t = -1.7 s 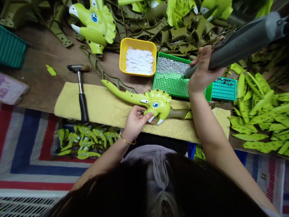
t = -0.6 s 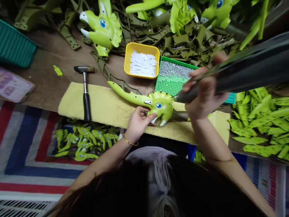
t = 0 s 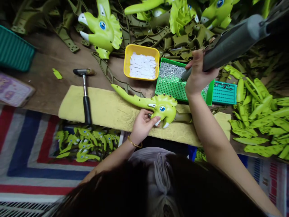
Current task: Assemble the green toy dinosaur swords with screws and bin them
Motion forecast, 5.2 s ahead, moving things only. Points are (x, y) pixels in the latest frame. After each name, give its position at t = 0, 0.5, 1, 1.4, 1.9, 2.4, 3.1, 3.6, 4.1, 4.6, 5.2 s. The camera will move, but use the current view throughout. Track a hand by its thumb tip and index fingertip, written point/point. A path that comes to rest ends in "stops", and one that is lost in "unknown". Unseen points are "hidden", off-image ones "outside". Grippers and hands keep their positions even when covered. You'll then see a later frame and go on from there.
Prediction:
green toy dinosaur sword: (162, 110) (162, 109) (162, 109) (163, 110) (164, 112) (157, 111) (165, 111) (163, 112) (148, 108) (167, 115) (173, 117)
gray electric screwdriver: (228, 47) (209, 127) (224, 68) (230, 43) (221, 87) (203, 88) (230, 49) (244, 48) (179, 72) (241, 38) (216, 48)
left hand: (162, 118)/(151, 114) (162, 126)/(152, 114) (162, 126)/(154, 115) (161, 125)/(156, 115) (163, 126)/(157, 117) (162, 126)/(157, 118) (162, 127)/(157, 117) (158, 128)/(149, 114) (132, 96)/(124, 93) (136, 101)/(128, 98) (140, 102)/(133, 101)
right hand: (201, 53)/(208, 43) (173, 146)/(195, 115) unknown

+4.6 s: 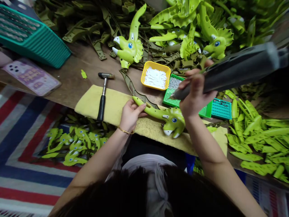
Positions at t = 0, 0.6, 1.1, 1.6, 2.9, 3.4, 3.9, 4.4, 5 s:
green toy dinosaur sword: (173, 120) (178, 123) (156, 116) (154, 116) (80, 133) (96, 101) (100, 99) (131, 87) (127, 97)
gray electric screwdriver: (230, 70) (214, 73) (190, 66) (178, 70) (208, 57) stops
small white plastic piece: hidden hidden hidden hidden hidden hidden (156, 77) (140, 103) hidden
left hand: (149, 105)/(141, 102) (152, 106)/(145, 105) (151, 107)/(144, 106) (147, 109)/(140, 104) (60, 156)/(49, 139) (90, 124)/(91, 117) (101, 123)/(98, 119) (126, 112)/(128, 115) (123, 121)/(125, 121)
right hand: (190, 80)/(198, 68) (199, 72)/(203, 71) (148, 83)/(150, 73) (148, 86)/(148, 81) unknown

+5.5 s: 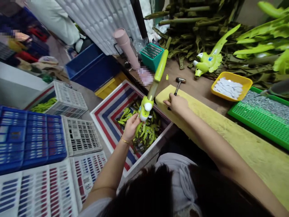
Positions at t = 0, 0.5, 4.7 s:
green toy dinosaur sword: (147, 107) (153, 123) hidden
small black-handled hammer: (177, 91) (195, 111) hidden
left hand: (142, 118)/(142, 116) (149, 130)/(144, 124) unknown
right hand: (167, 100)/(170, 99) (202, 129)/(198, 117) outside

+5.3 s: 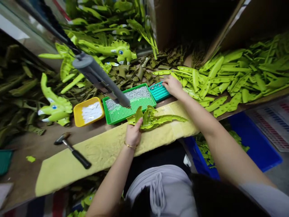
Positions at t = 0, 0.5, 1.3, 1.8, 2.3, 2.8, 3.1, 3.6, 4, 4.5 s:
hollow green dinosaur half shell: (153, 119) (150, 117) (146, 114) (141, 116) (145, 119) (147, 125) (143, 127) (141, 127) stops
left hand: (143, 118)/(142, 114) (142, 119)/(139, 110) (140, 117)/(135, 109) (141, 117)/(139, 112) (145, 123)/(140, 114) (145, 119)/(141, 109) (117, 134)/(115, 125) (60, 117)/(57, 111) (44, 110)/(37, 102) outside
right hand: (164, 83)/(163, 83) (165, 84)/(165, 85) (164, 83)/(164, 83) (144, 110)/(143, 110) (156, 114)/(154, 114) (151, 125)/(145, 125) (148, 129)/(145, 129) (144, 132)/(144, 130) (144, 130)/(144, 127) (143, 131)/(141, 131)

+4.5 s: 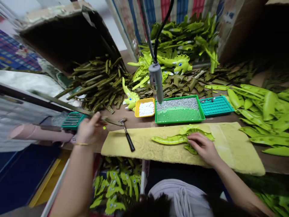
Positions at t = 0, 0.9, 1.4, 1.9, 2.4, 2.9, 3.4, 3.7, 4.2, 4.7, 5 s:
hollow green dinosaur half shell: (187, 136) (189, 139) (196, 136) (188, 137) (188, 137) (186, 136) (188, 137) (194, 134) (193, 132) (191, 131) (191, 131)
olive plastic sword blade: (84, 112) (146, 130) (157, 137) (157, 137) (162, 134) (160, 133) (164, 134) (163, 135) (161, 137) stops
left hand: (102, 110)/(101, 118) (146, 132)/(150, 127) (181, 142)/(181, 133) (180, 142)/(183, 134) (171, 140)/(169, 132) (156, 130)/(153, 132) (191, 147)/(187, 145) (188, 140)/(184, 136) (189, 146)/(187, 139) stops
right hand: (189, 141)/(187, 140) (191, 139)/(191, 137) (191, 150)/(189, 147) (190, 137)/(186, 132) (190, 137)/(187, 132) (190, 137)/(188, 131) (191, 139)/(188, 133) (190, 145)/(187, 141) (192, 144)/(191, 144) (191, 142)/(193, 145) (191, 141)/(192, 144)

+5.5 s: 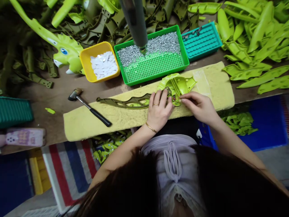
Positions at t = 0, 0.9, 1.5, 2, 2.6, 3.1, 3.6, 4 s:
green dinosaur half shell with blue eye: (65, 52) (65, 52) (65, 52) (59, 44) (138, 94) (253, 69) (219, 74) (221, 75)
left hand: (174, 106)/(173, 100) (175, 95)/(170, 99) (171, 101)/(171, 102) (36, 11)/(39, 38) (139, 104)/(126, 106) (170, 98)/(170, 97) (171, 98)/(170, 99) (170, 102)/(170, 100)
right hand: (181, 100)/(179, 98) (180, 103)/(178, 103) (178, 102)/(177, 103) (177, 103)/(178, 100) (156, 113)/(155, 82) (240, 94)/(269, 60) (219, 98)/(243, 68) (221, 95)/(241, 67)

